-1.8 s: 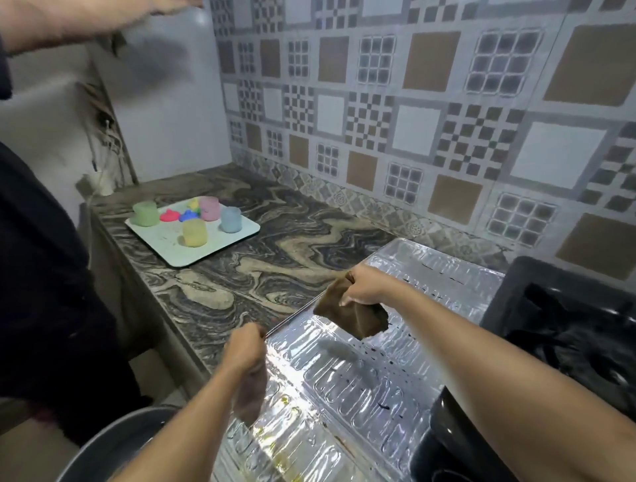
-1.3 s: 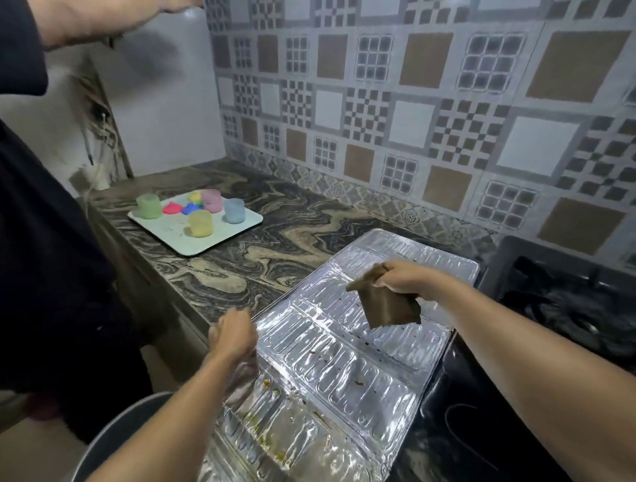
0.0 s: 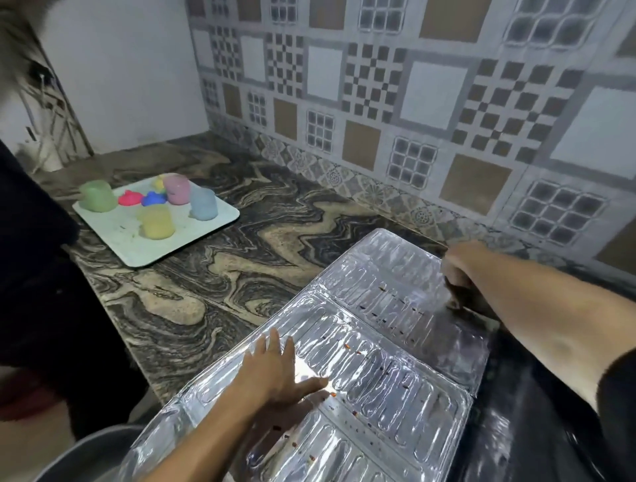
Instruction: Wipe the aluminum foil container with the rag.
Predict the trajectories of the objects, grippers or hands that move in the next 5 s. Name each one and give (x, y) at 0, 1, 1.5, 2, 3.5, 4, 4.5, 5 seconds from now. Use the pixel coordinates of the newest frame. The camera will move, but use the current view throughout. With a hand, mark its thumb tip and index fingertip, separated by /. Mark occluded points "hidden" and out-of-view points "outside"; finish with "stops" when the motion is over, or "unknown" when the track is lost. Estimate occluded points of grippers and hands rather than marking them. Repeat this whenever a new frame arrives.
brown rag: (465, 296) (373, 269) (400, 298) (431, 331) (384, 327) (386, 325) (390, 323) (380, 379)
aluminum foil container: (343, 383) (347, 380) (346, 375) (345, 370) (328, 395) (329, 391) (316, 396) (321, 408)
right hand: (454, 269)/(450, 270) (379, 262)/(369, 263) unknown

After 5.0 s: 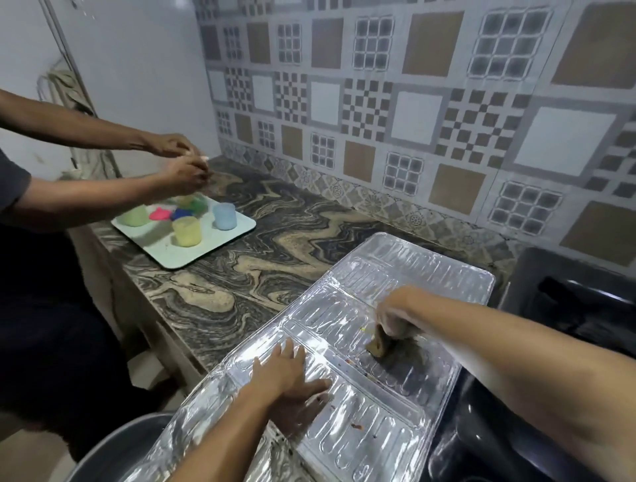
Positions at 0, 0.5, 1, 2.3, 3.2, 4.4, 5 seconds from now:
brown rag: (386, 341) (342, 303) (422, 349) (382, 349) (386, 300) (371, 292) (348, 331)
aluminum foil container: (338, 373) (338, 373) (337, 369) (337, 366) (358, 349) (347, 358) (348, 367)
left hand: (327, 380)/(301, 342) (329, 383)/(302, 342) (330, 385)/(302, 342) (329, 388)/(302, 342) (360, 357)/(327, 324) (337, 380)/(312, 334) (338, 380)/(312, 336)
right hand: (411, 326)/(409, 336) (361, 298)/(347, 299) (429, 333)/(422, 328) (387, 328)/(382, 333) (393, 293)/(384, 284) (366, 274)/(373, 279) (358, 324)/(349, 320)

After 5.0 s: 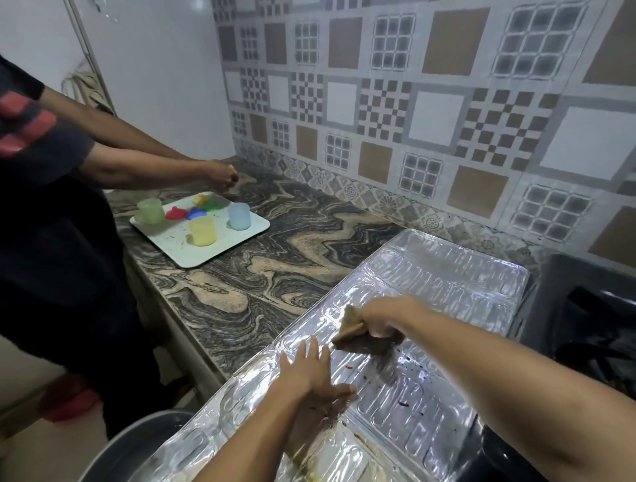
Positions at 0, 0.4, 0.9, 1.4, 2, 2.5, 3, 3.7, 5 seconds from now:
brown rag: (363, 336) (440, 381) (382, 362) (440, 403) (362, 336) (404, 419) (410, 424) (398, 438) (306, 411)
aluminum foil container: (363, 373) (365, 365) (365, 366) (363, 366) (346, 381) (347, 379) (349, 378) (343, 384) (346, 396)
left hand: (352, 385)/(325, 339) (354, 384)/(325, 336) (353, 387)/(325, 338) (354, 378)/(325, 333) (337, 420)/(315, 367) (340, 419)/(314, 365) (322, 430)/(301, 378) (324, 430)/(301, 376) (275, 428)/(270, 388)
right hand: (373, 329)/(364, 325) (438, 345)/(439, 338) (391, 348)/(383, 352) (424, 359)/(415, 334) (365, 324)/(364, 328) (395, 396)/(382, 367) (404, 396)/(396, 372) (397, 415)/(395, 396) (319, 424)/(308, 418)

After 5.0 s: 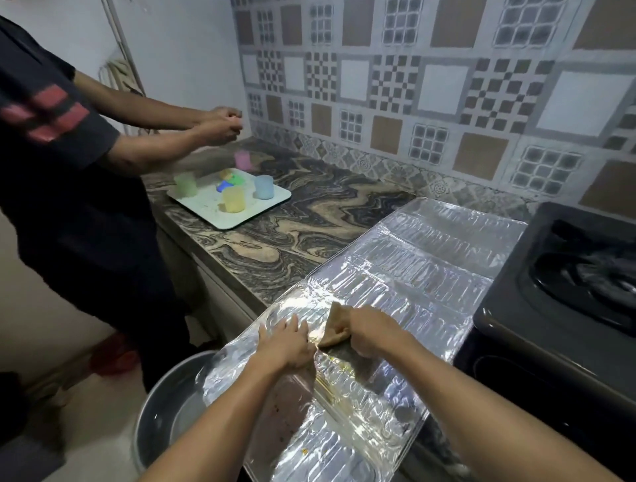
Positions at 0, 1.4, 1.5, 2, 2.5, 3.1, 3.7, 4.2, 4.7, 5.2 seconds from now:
brown rag: (337, 326) (372, 373) (372, 373) (329, 327) (356, 378) (302, 327) (343, 341) (343, 376) (347, 378) (290, 347)
left hand: (312, 340)/(305, 315) (314, 348)/(307, 317) (305, 352)/(303, 317) (296, 358)/(299, 323) (286, 368)/(297, 320) (302, 364)/(303, 346) (286, 365)/(298, 319) (286, 366)/(298, 319) (252, 342)/(235, 332) (241, 338)/(236, 341)
right hand: (348, 334)/(338, 333) (402, 365)/(393, 377) (401, 362)/(390, 375) (339, 309)/(324, 308) (373, 378)/(363, 388) (307, 346)/(299, 355) (356, 321)/(340, 320) (370, 377)/(353, 388) (375, 376)/(357, 378) (287, 357)/(283, 355)

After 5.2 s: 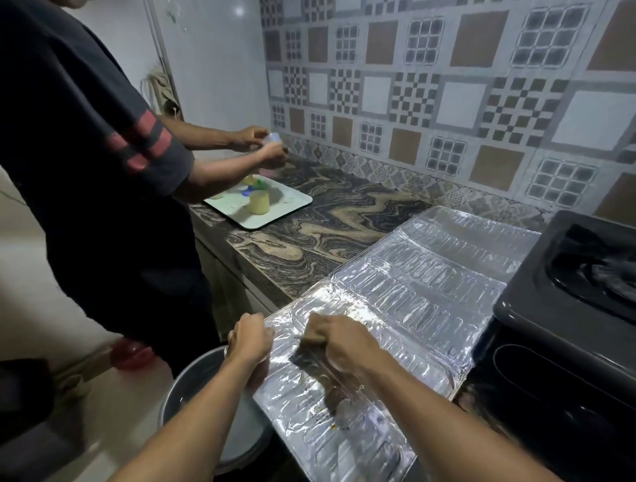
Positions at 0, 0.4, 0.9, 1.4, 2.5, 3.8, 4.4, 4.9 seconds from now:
brown rag: (316, 334) (358, 389) (316, 331) (381, 399) (346, 351) (322, 451) (294, 409) (397, 415)
aluminum foil container: (388, 313) (390, 318) (390, 311) (388, 316) (394, 315) (378, 331) (378, 338) (372, 342)
left hand: (268, 326)/(263, 330) (256, 329)/(263, 335) (255, 334)/(264, 336) (256, 334)/(267, 337) (261, 337)/(238, 320) (258, 398)/(253, 368) (254, 405)/(267, 388) (253, 396)/(230, 353)
right hand: (314, 342)/(309, 341) (358, 398)/(363, 393) (315, 337)/(309, 328) (370, 372)/(369, 376) (356, 344)/(347, 349) (356, 439)/(335, 455) (315, 417)/(289, 420) (411, 390)/(387, 397)

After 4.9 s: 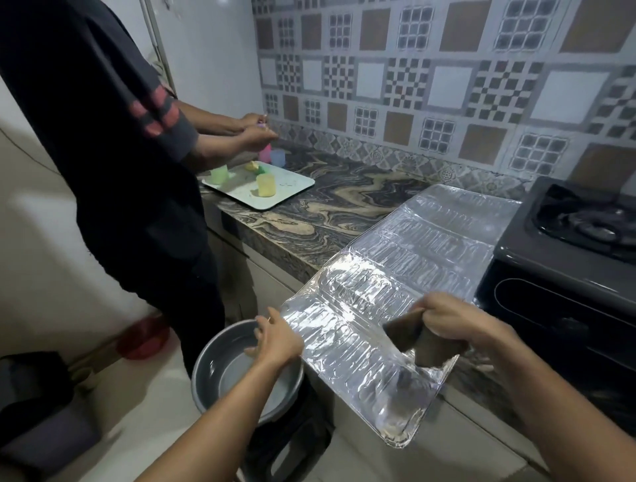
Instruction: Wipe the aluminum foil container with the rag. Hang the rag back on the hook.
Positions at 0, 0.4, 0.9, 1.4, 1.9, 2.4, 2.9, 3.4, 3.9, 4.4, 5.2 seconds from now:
brown rag: (422, 339) (414, 315) (365, 358) (386, 370) (394, 339) (405, 313) (459, 284) (632, 287) outside outside outside
aluminum foil container: (397, 283) (397, 287) (402, 289) (401, 289) (401, 286) (396, 280) (375, 216) stops
left hand: (293, 342)/(266, 310) (358, 313)/(366, 288) (367, 309)/(371, 288) (366, 310)/(372, 287) (368, 312)/(372, 288) (368, 312)/(374, 286) (412, 262)/(408, 258) (624, 227)/(628, 225) outside outside outside
right hand: (432, 318)/(413, 327) (424, 331)/(407, 326) (371, 344)/(360, 346) (395, 350)/(367, 355) (407, 345)/(394, 356) (418, 332)/(403, 322) (465, 257)/(452, 260) outside outside outside outside

